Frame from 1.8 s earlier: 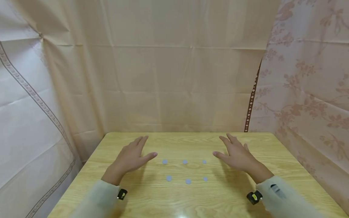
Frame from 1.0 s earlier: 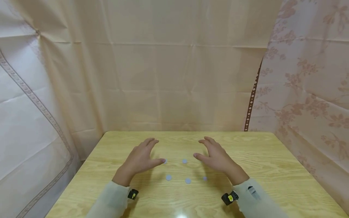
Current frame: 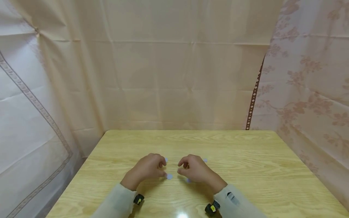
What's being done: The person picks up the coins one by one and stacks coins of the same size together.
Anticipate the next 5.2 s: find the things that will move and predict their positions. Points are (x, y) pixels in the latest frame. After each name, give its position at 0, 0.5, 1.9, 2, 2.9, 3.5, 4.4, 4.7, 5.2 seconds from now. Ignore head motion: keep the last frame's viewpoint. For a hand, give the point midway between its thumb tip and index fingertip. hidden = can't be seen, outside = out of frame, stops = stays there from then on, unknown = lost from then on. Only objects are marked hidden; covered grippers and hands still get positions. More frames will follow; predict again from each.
large silver coin: (170, 177) (170, 177) (172, 178) (173, 178) (173, 178) (174, 177) (178, 184) (179, 187) (178, 191)
left hand: (167, 171) (166, 178) (171, 179) (171, 179) (171, 179) (172, 179) (177, 185) (178, 188) (176, 191)
right hand: (179, 169) (176, 175) (174, 178) (174, 178) (174, 179) (174, 179) (179, 187) (180, 189) (180, 192)

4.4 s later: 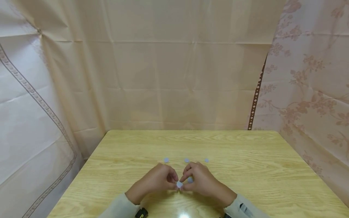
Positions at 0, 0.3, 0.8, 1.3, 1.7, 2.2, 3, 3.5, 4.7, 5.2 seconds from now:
left hand: (178, 185) (179, 188) (177, 192) (177, 192) (178, 191) (178, 191) (178, 191) (177, 190) (167, 158) (165, 160)
right hand: (180, 187) (181, 190) (181, 192) (181, 191) (181, 191) (181, 191) (181, 190) (181, 189) (172, 162) (169, 161)

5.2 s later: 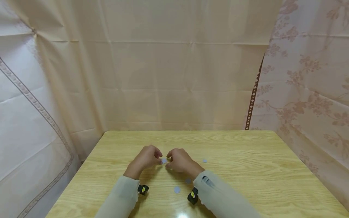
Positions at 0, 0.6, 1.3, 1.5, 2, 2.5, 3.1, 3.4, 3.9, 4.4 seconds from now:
large silver coin: (164, 161) (164, 163) (163, 164) (163, 164) (165, 164) (165, 162) (168, 160) (169, 161) (173, 166) (175, 172)
left hand: (163, 160) (164, 164) (163, 166) (163, 165) (164, 164) (165, 162) (168, 161) (169, 162) (173, 167) (175, 173)
right hand: (168, 162) (166, 164) (165, 165) (165, 165) (166, 166) (165, 165) (168, 162) (171, 162) (174, 168) (177, 173)

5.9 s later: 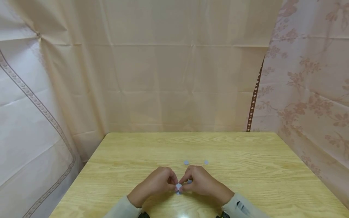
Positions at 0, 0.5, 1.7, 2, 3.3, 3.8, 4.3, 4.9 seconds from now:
large silver coin: (179, 186) (179, 188) (179, 190) (178, 190) (168, 187) (165, 186) stops
left hand: (178, 188) (178, 190) (177, 192) (177, 192) (167, 187) (165, 186) (164, 186) (169, 186)
right hand: (179, 189) (180, 190) (180, 191) (180, 191) (170, 189) (167, 187) (168, 188) (182, 181)

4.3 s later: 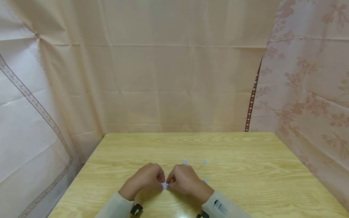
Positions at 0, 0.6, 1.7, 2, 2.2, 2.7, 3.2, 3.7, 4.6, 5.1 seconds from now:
left hand: (163, 186) (168, 186) (185, 184) (186, 185) (187, 185) (187, 185) (186, 183) (185, 182) (184, 179) (183, 176)
right hand: (166, 187) (180, 181) (194, 181) (192, 183) (190, 184) (189, 183) (187, 185) (186, 183) (185, 182) (187, 177)

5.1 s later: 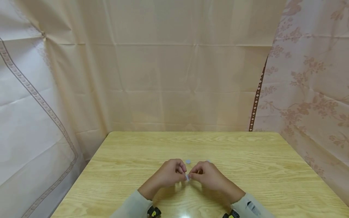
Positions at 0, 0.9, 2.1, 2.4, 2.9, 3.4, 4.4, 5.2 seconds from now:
medium silver coin: (187, 177) (188, 187) stops
left hand: (186, 175) (186, 189) (182, 181) (185, 171) (189, 162) (189, 164) (188, 163) (184, 162)
right hand: (190, 176) (190, 185) (188, 188) stops

